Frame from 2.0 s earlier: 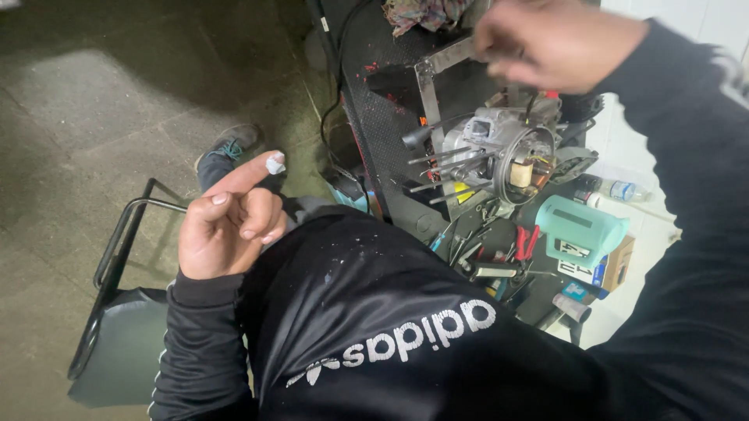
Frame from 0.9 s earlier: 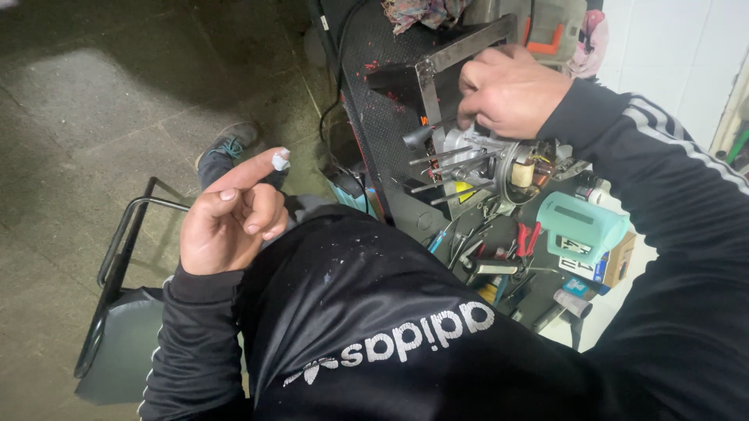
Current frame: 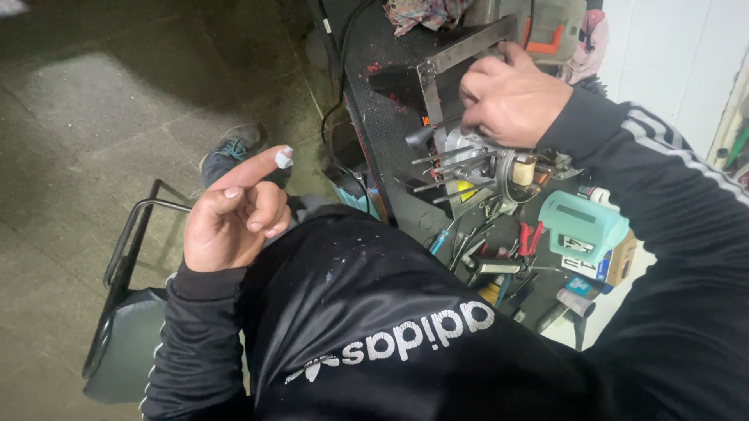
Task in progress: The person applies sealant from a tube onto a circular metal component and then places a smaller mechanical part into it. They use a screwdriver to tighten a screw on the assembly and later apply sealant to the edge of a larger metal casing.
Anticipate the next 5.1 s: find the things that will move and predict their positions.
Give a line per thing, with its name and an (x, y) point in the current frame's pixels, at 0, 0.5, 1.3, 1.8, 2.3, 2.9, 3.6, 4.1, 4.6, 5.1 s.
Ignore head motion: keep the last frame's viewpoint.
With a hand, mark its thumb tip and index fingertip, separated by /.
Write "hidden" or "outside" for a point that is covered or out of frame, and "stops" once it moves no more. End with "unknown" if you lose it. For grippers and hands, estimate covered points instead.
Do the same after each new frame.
right hand: (487, 128)/(469, 123) (488, 136)/(475, 131) (484, 137)/(468, 135) (484, 135)/(472, 135) (488, 136)/(474, 139) (504, 138)/(486, 138) (507, 133)/(486, 129) (477, 134)/(463, 135) (480, 139)/(473, 137) (478, 133)/(474, 128)

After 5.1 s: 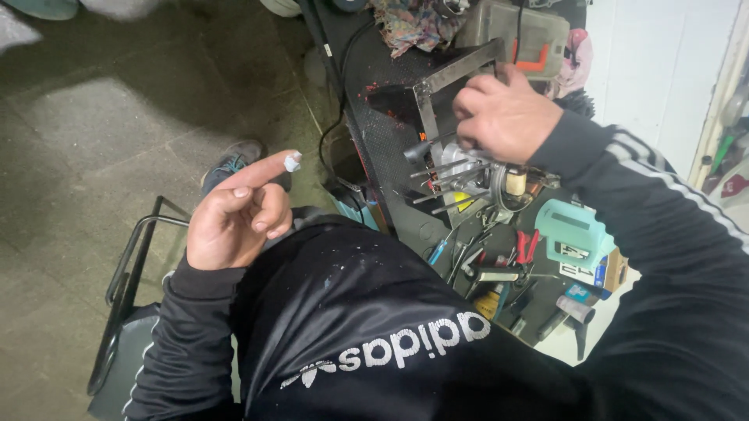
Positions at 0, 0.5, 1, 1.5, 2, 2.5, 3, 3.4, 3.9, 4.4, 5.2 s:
left hand: (241, 192)/(291, 160) (237, 192)/(287, 159) (235, 194)/(286, 161) (238, 195)/(289, 163) (235, 195)/(286, 162) (222, 201)/(278, 166) (216, 197)/(271, 161) (199, 208)/(257, 167) (190, 210)/(250, 167) (195, 201)/(253, 163) (245, 178)/(298, 154)
right hand: (473, 145)/(469, 140) (473, 147)/(466, 147) (470, 151)/(462, 149) (471, 152)/(464, 149) (472, 153)/(469, 152) (468, 156)/(473, 152) (466, 154)/(466, 150) (459, 154)/(462, 149) (457, 157)/(461, 151) (494, 84)/(495, 43) (498, 132)/(473, 130)

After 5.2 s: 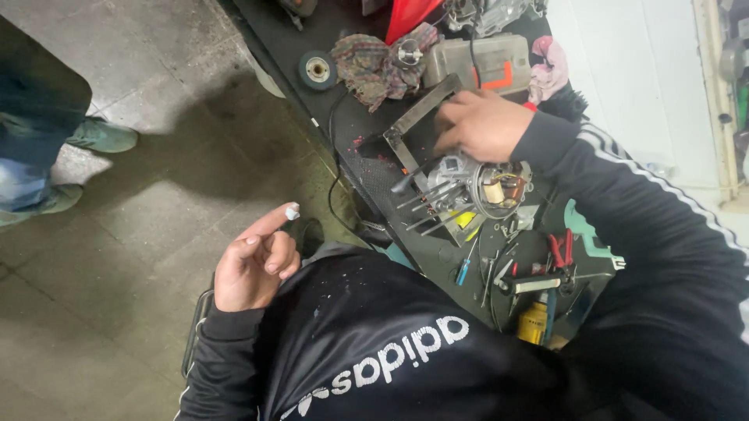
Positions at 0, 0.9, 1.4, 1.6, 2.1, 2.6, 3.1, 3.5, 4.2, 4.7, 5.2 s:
left hand: (251, 238)/(293, 210) (278, 230)/(317, 204) (276, 223)/(337, 193) (284, 227)/(342, 188) (303, 235)/(341, 193) (262, 224)/(319, 193) (232, 235)/(285, 205) (224, 242)/(278, 212) (218, 238)/(272, 208) (222, 236)/(275, 207) (217, 240)/(269, 210)
right hand: (465, 151)/(443, 155) (477, 164)/(473, 161) (404, 237)/(373, 210) (392, 249)/(359, 203) (417, 234)/(362, 209) (556, 180)/(516, 190) (475, 148)/(471, 157) (456, 152)/(463, 145) (465, 157)/(458, 153) (464, 169)/(455, 160) (451, 170)/(445, 159)

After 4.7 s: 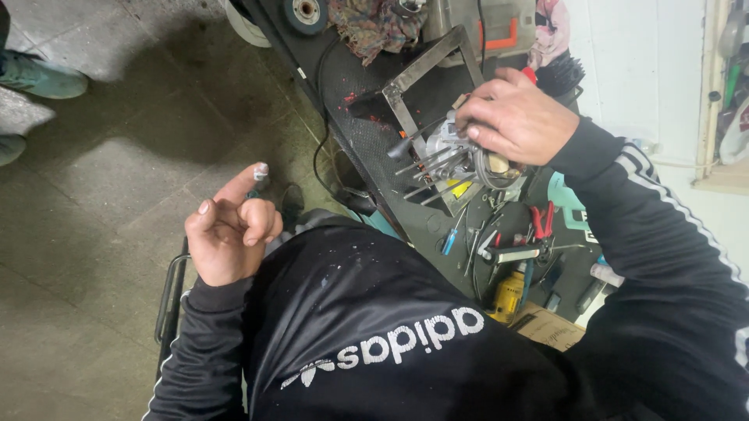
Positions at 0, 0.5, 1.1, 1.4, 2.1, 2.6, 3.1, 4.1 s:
left hand: (201, 202)/(262, 170) (196, 206)/(255, 173) (195, 203)/(256, 170) (191, 208)/(252, 174) (189, 214)/(249, 179) (192, 207)/(252, 170) (190, 208)/(251, 174) (194, 200)/(255, 169)
right hand: (471, 135)/(461, 126) (457, 136)/(450, 124) (460, 129)/(449, 114) (446, 123)/(437, 107) (430, 135)/(423, 118) (435, 144)/(429, 130) (435, 143)/(430, 128) (501, 58)/(466, 60)

